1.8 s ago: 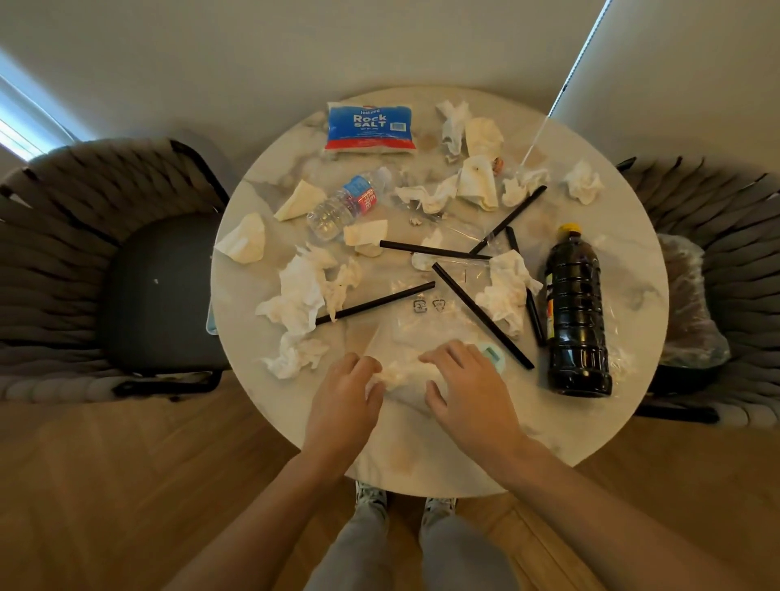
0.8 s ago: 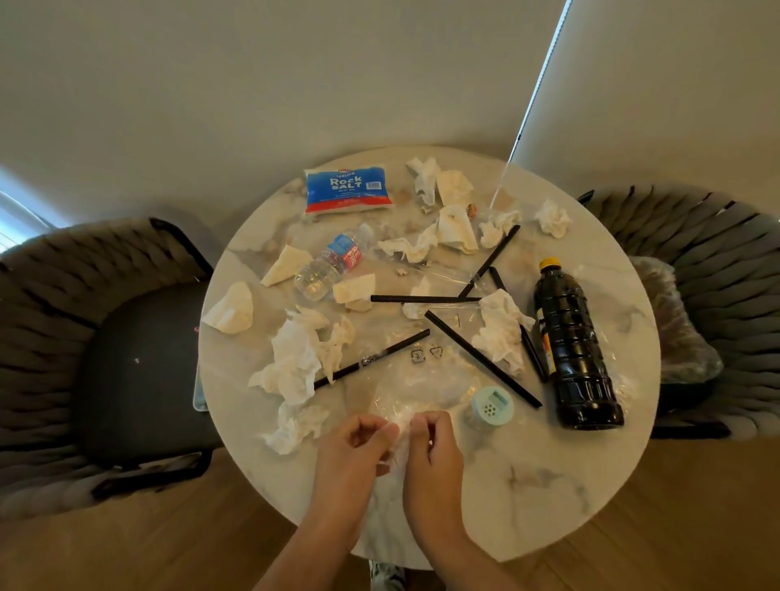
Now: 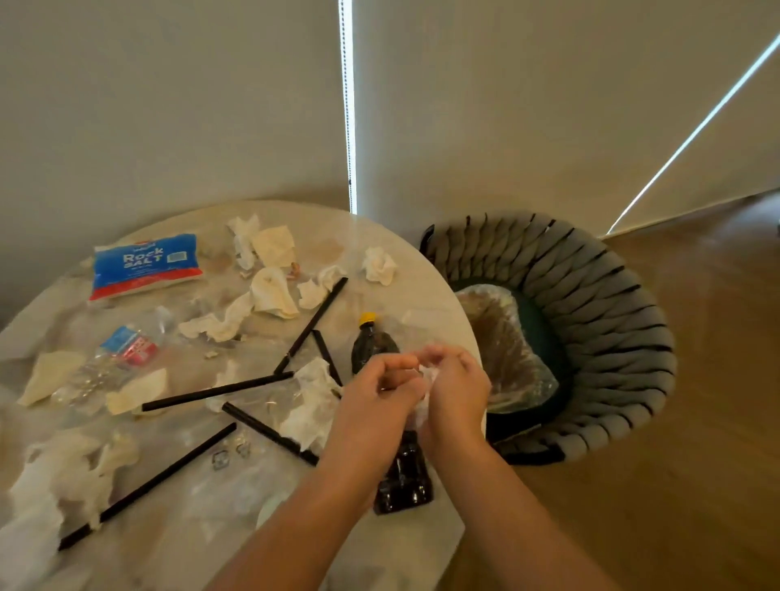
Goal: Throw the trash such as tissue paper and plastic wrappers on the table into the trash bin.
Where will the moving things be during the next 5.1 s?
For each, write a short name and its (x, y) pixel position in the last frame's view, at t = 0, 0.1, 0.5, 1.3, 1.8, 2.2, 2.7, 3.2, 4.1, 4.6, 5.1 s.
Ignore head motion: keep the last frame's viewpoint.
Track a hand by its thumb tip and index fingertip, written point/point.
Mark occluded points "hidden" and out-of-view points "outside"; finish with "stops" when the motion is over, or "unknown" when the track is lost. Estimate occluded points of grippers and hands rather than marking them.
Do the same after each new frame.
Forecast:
crumpled white tissue: (305, 424) (305, 424) (305, 424) (305, 424) (308, 421) (300, 413) (158, 516) (147, 553) (531, 346) (516, 353) (500, 343)
crumpled white tissue: outside outside outside outside outside outside (58, 587) outside (493, 334) (496, 316) hidden
left hand: (419, 374)/(424, 360) (456, 336)/(460, 325) (401, 300)/(402, 294) (243, 436)/(248, 438) (246, 483)/(239, 437) (164, 506)/(164, 471) outside outside (486, 300)/(484, 310) (503, 312)/(499, 304) (502, 302)/(495, 290)
right hand: (440, 361)/(424, 351) (486, 336)/(473, 331) (518, 323)/(514, 330) (353, 348)/(350, 331) (311, 434)/(302, 398) (302, 417)/(301, 403) (148, 517)/(161, 504) (131, 545)/(125, 526) (539, 317)/(533, 335) (523, 336)/(527, 343) (513, 319)/(515, 313)

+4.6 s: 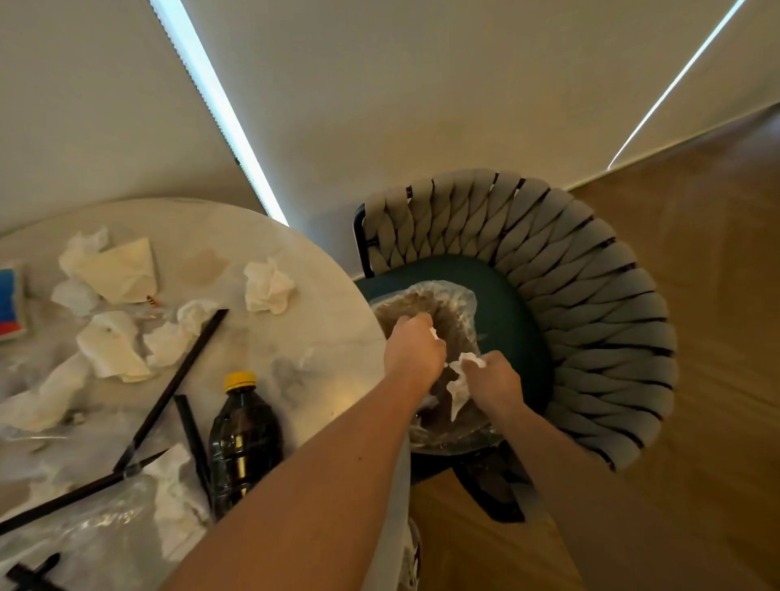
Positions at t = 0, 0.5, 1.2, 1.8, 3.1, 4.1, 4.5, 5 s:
crumpled white tissue: (462, 380) (427, 389) hidden hidden hidden hidden hidden hidden
crumpled white tissue: (178, 500) (178, 500) (180, 474) (185, 527) (278, 315) hidden hidden hidden
balled white tissue: (268, 286) (268, 286) (268, 286) (268, 286) (365, 293) hidden hidden hidden
left hand: (437, 335)/(434, 321) (419, 341)/(412, 319) (193, 542)/(186, 459) (171, 518)/(182, 489) (259, 328)/(268, 324) (384, 388)/(379, 386) (232, 545)/(228, 530) outside
right hand: (468, 360)/(476, 364) (441, 356)/(449, 341) (207, 447)/(203, 419) (251, 351)/(251, 322) (365, 291)/(365, 288) (403, 408)/(396, 374) outside/(307, 531) (338, 583)/(313, 524)

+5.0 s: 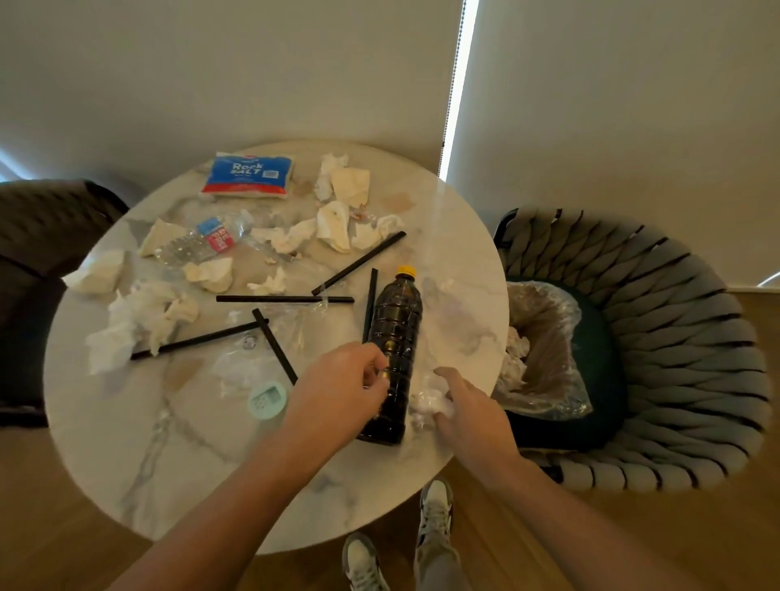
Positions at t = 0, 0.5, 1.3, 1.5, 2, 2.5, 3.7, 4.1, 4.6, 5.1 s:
crumpled clear plastic wrapper: (430, 401) (466, 401) (543, 349) (546, 348) hidden hidden hidden hidden hidden hidden
large white tissue: (111, 345) (111, 345) (111, 345) (111, 345) (111, 345) (111, 345) (100, 355) (169, 260) (395, 215) (558, 285)
twisted stained tissue: (172, 319) (172, 319) (172, 319) (172, 319) (172, 319) (172, 319) (164, 320) (179, 264) (403, 218) (556, 321)
left hand: (389, 371)/(390, 360) (444, 389)/(454, 369) (540, 313)/(531, 314) (540, 313)/(535, 316) (518, 285)/(513, 290) (355, 229)/(352, 234) (77, 330)/(77, 334) (130, 252)/(156, 241) (400, 210)/(403, 212) (553, 260)/(543, 277)
right hand: (433, 408)/(433, 365) (459, 399)/(456, 378) (551, 350)/(550, 348) (545, 349)/(545, 349) (524, 294)/(523, 288) (382, 250)/(381, 241) (163, 312)/(171, 302) (176, 280)/(190, 272) (389, 225)/(393, 224) (558, 324)/(564, 324)

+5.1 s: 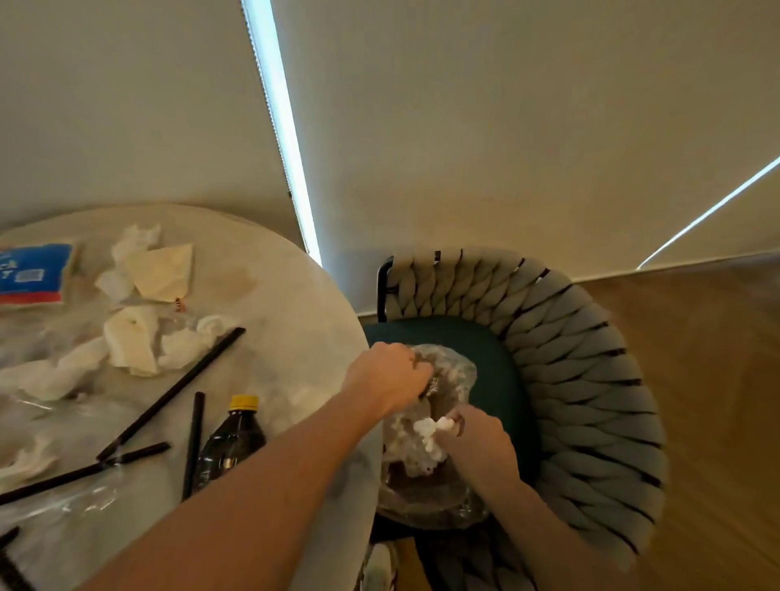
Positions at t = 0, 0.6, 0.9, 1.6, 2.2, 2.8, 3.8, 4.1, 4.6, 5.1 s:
large white tissue: (427, 388) (411, 434) hidden hidden hidden hidden hidden hidden hidden hidden
twisted stained tissue: (433, 429) (419, 463) hidden hidden hidden hidden hidden hidden hidden hidden
crumpled white tissue: (195, 341) (195, 341) (195, 341) (189, 339) (220, 314) (414, 370) hidden hidden hidden hidden
dark bottle with yellow cap: (225, 469) (225, 469) (225, 469) (225, 469) (225, 469) (369, 536) (312, 529) (300, 532) (258, 527) (227, 534)
left hand: (417, 356)/(408, 381) (381, 375)/(382, 377) (264, 375)/(263, 378) outside (149, 405)/(144, 415) (400, 495)/(347, 410) (345, 507)/(312, 404) (321, 530)/(272, 416) (248, 582)/(133, 496) outside
right hand: (437, 429)/(444, 427) (420, 404)/(423, 381) (295, 383)/(306, 354) (165, 358)/(206, 315) (218, 322)/(225, 323) (412, 374)/(420, 372) (345, 438)/(356, 422) (274, 474)/(292, 442) (171, 529)/(162, 480) (161, 390)/(159, 384)

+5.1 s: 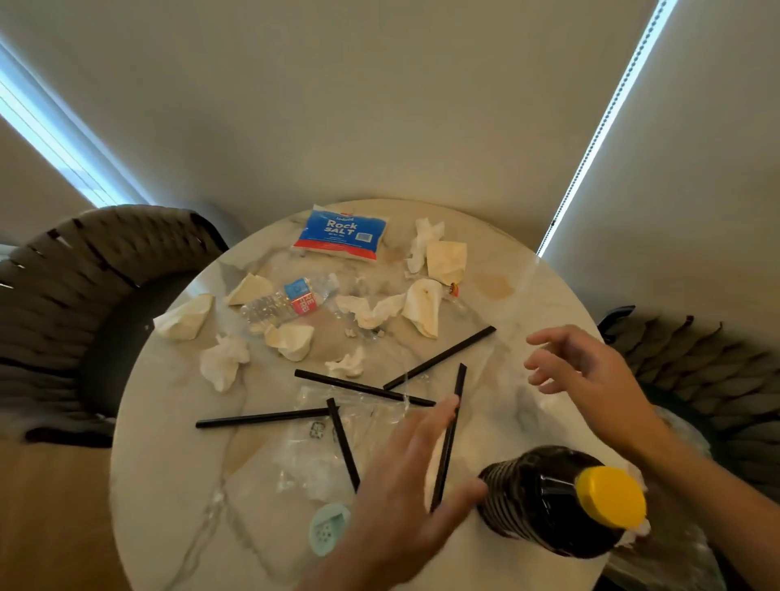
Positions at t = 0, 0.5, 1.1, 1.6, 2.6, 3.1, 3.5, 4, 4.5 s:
small crumpled white tissue: (346, 363) (322, 350) (288, 332) (279, 324) (703, 431) hidden hidden hidden hidden
long twisted white tissue: (370, 310) (370, 310) (349, 304) (356, 301) (711, 535) hidden hidden hidden hidden
folded white tissue: (184, 317) (184, 317) (184, 317) (184, 317) (184, 317) (184, 317) (184, 317) (184, 317) (199, 306)
crumpled white tissue: (224, 362) (224, 362) (224, 362) (224, 362) (224, 362) (224, 362) (224, 362) (224, 362) (209, 367)
left hand: (491, 483)/(466, 397) (357, 367)/(345, 352) (303, 325)/(300, 310) (293, 315)/(291, 299) (722, 422)/(690, 400) (620, 366)/(600, 365) (381, 363)/(365, 364) (172, 339)/(173, 323) (202, 315)/(185, 298)
right hand: (532, 349)/(526, 344) (411, 341)/(412, 326) (353, 313)/(359, 293) (360, 303)/(358, 305) (700, 492)/(694, 492) (623, 375)/(625, 371) (449, 334)/(450, 319) (231, 346)/(236, 318) (212, 354)/(212, 346)

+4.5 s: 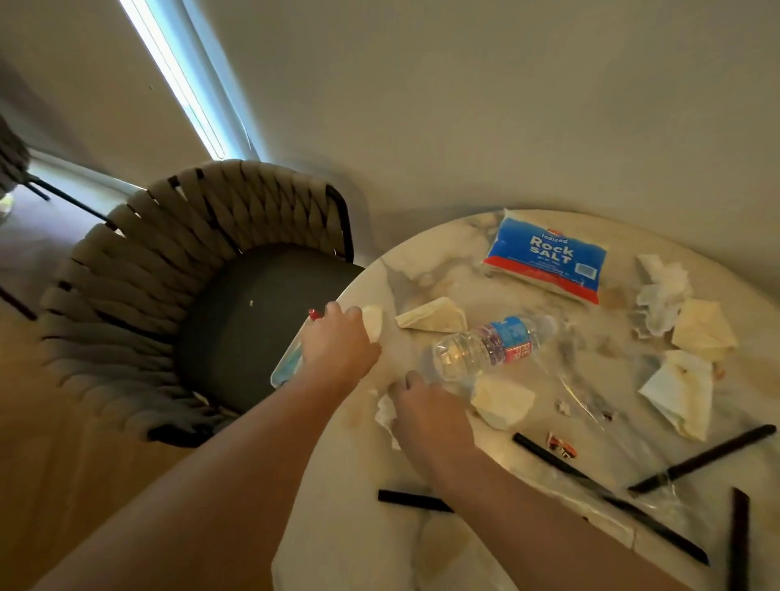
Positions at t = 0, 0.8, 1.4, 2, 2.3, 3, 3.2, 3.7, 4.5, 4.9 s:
folded white tissue: (368, 322) (530, 383) outside outside hidden hidden hidden hidden hidden hidden
crumpled white tissue: (390, 414) (627, 410) outside outside hidden hidden hidden hidden hidden hidden
folded cream tissue: (502, 401) (502, 401) (502, 401) (502, 401) (502, 401) (515, 404) (519, 405) (645, 452) outside outside
stained white tissue: (680, 392) (680, 392) (680, 392) (680, 392) (680, 392) (680, 392) (667, 376) (642, 383) outside outside
left hand: (378, 338)/(354, 309) (559, 386)/(554, 366) outside outside outside (555, 404)/(527, 355) (543, 414)/(525, 375) (505, 454)/(507, 423) outside outside
right hand: (401, 401)/(394, 386) (635, 402)/(624, 384) outside outside outside (679, 397)/(725, 375) (651, 389)/(706, 364) (648, 398)/(667, 383) outside outside

